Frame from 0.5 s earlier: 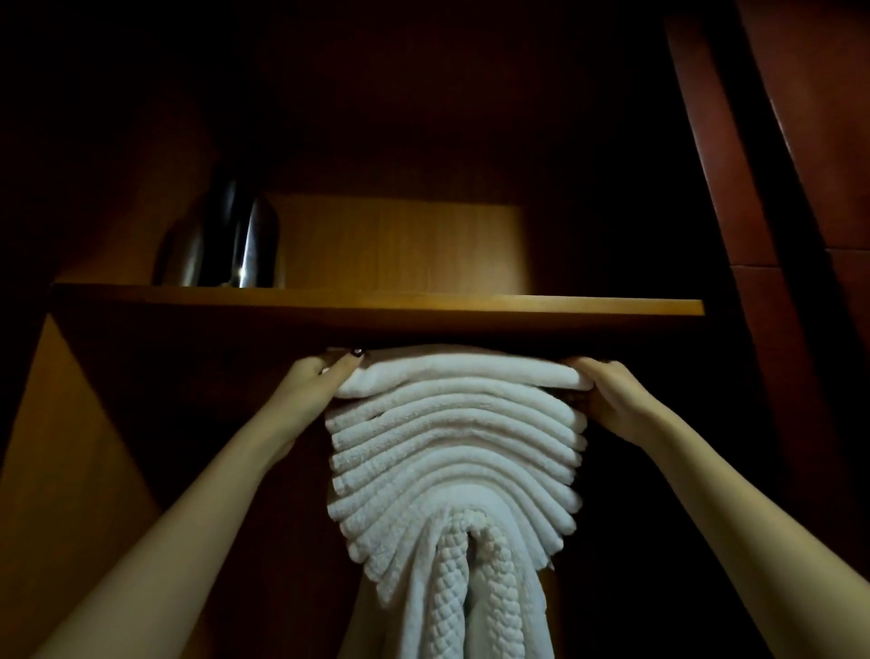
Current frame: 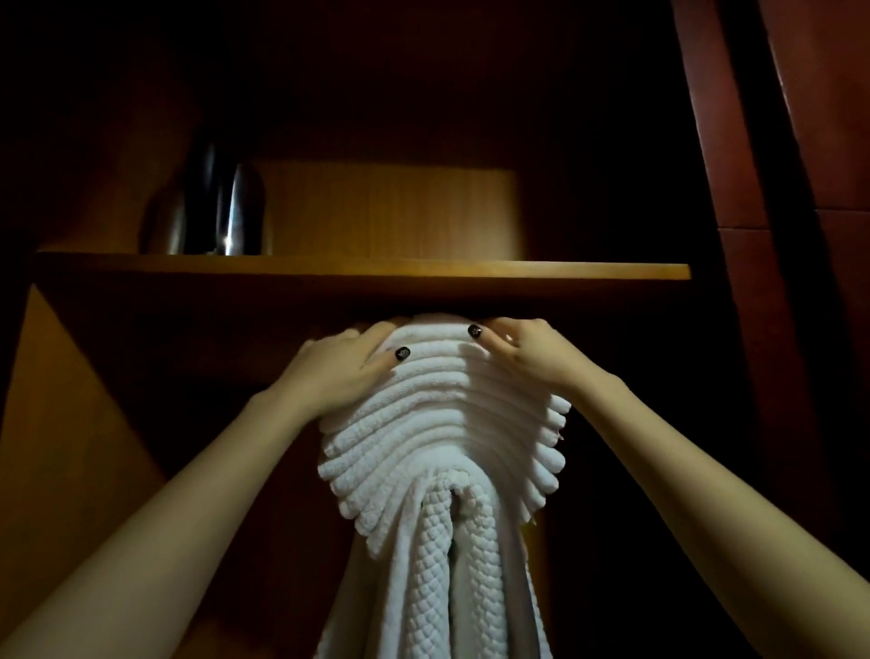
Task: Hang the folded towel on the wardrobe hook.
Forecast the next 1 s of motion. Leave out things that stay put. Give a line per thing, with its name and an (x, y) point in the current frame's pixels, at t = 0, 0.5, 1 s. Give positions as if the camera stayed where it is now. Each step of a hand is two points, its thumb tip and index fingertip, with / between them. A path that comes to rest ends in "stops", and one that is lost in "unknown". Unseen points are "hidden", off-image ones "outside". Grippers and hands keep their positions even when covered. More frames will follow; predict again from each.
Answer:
folded white towel: (438, 330) (439, 340) (458, 337)
left hand: (407, 349)/(400, 332) (400, 352)/(386, 356) (427, 372)/(422, 324)
right hand: (473, 327)/(490, 354) (474, 340)/(500, 370) (495, 372)/(509, 327)

